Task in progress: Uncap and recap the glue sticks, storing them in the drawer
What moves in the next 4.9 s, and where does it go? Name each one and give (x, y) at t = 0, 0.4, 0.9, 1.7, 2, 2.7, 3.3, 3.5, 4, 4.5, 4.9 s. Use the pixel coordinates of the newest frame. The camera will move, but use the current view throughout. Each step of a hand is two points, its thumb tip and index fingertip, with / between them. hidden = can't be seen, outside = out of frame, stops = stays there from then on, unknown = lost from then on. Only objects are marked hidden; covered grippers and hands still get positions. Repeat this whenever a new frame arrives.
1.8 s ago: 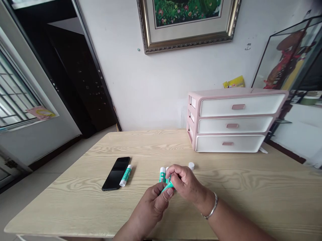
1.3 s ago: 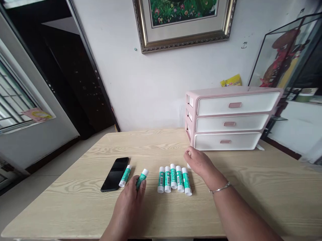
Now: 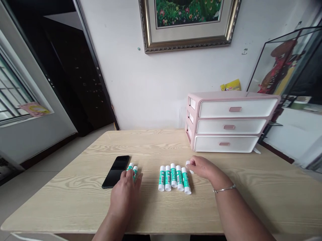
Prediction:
green and white glue stick: (162, 178) (162, 173) (162, 167) (166, 179) (154, 178) (143, 174) (136, 177) stops
green and white glue stick: (168, 178) (168, 178) (168, 178) (168, 178) (168, 178) (168, 178) (169, 174) (167, 173) (172, 171) (173, 177) (161, 196)
white glue stick cap: hidden hidden hidden hidden (193, 156) hidden hidden hidden hidden (193, 164) (193, 164)
left hand: (140, 174)/(136, 175) (163, 173)/(159, 176) (162, 172)/(161, 168) (175, 183)/(177, 188) (155, 180)/(156, 188) (142, 178)/(141, 172) (170, 178)/(166, 178) (166, 177)/(163, 178) (169, 177)/(169, 173) unknown
right hand: (188, 164)/(192, 167) (178, 161)/(181, 164) (172, 159)/(172, 163) (171, 172)/(165, 175) (193, 149)/(187, 149) (195, 163)/(194, 161) (189, 153)/(188, 156) (184, 155)/(183, 157) (173, 159)/(174, 167) (172, 169)/(166, 170) (192, 150)/(187, 151)

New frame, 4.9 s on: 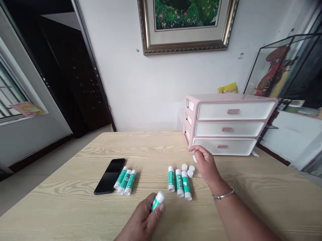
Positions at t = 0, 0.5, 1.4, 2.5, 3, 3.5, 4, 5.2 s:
green and white glue stick: (157, 202) (143, 179) (139, 181) stops
green and white glue stick: (171, 179) (171, 179) (171, 179) (172, 177) (167, 193) (152, 178) (147, 176) (142, 182)
green and white glue stick: (180, 183) (180, 183) (180, 183) (180, 183) (180, 183) (180, 183) (180, 183) (176, 173)
white glue stick cap: (195, 159) hidden hidden (196, 167) stops
left hand: (163, 197)/(162, 203) (140, 184)/(142, 173) (164, 177)/(162, 175) (174, 180)/(173, 176) (172, 191)/(171, 197) (148, 183)/(150, 176) (144, 181)/(146, 176) (171, 176)/(171, 177)
right hand: (190, 152)/(185, 153) (199, 160)/(198, 160) (191, 156)/(188, 156) (173, 163)/(170, 166) (197, 148)/(192, 148) (198, 157)/(197, 155) unknown

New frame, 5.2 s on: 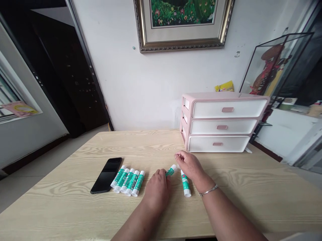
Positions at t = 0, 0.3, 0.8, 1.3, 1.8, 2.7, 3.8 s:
green and white glue stick: (171, 172) (170, 170) (172, 178) (150, 181) (151, 182) (144, 184) (144, 184)
green and white glue stick: (186, 183) (186, 183) (186, 183) (186, 183) (186, 183) (184, 179) (170, 175)
left hand: (167, 175)/(167, 176) (168, 174)/(169, 171) (177, 178)/(178, 186) (149, 185)/(150, 178) (149, 186)/(149, 180) (188, 192)/(187, 182) (173, 178)/(172, 177)
right hand: (175, 155)/(174, 157) (171, 157)/(172, 165) (174, 163)/(167, 165) (195, 151)/(195, 152) (195, 161)/(194, 160) (188, 151)/(187, 155) (170, 163)/(166, 165)

